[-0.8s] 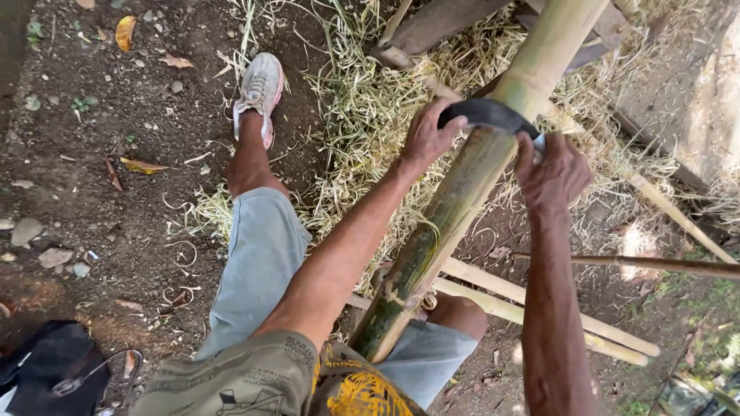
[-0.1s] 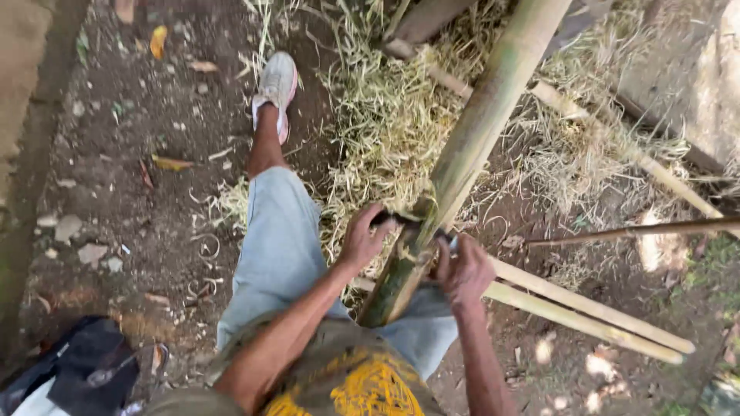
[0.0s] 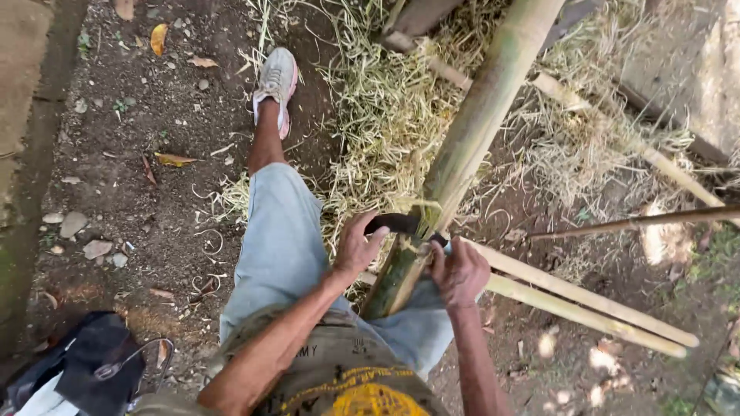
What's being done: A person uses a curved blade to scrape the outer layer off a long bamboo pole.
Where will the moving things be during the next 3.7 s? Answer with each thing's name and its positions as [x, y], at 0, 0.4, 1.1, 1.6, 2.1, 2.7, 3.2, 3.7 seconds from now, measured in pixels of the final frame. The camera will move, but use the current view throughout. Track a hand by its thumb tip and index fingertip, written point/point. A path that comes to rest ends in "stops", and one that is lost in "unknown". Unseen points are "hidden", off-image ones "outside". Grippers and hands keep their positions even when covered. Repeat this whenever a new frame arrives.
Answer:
curved dark metal blade: [410, 225] [402, 226] [452, 153] [410, 221] [425, 189] [450, 207] [445, 187] [468, 124]
left hand: [388, 230]/[378, 216] [380, 227]/[377, 226] [427, 154]/[422, 148] [387, 221]/[381, 218] [402, 195]/[397, 191] [415, 218]/[410, 187] [426, 176]/[423, 162] [442, 127]/[439, 114]
right hand: [435, 243]/[450, 247] [433, 239]/[445, 247] [479, 170]/[491, 184] [437, 239]/[446, 246] [449, 217]/[457, 219] [461, 247]/[460, 250] [460, 199]/[468, 207] [491, 139]/[504, 153]

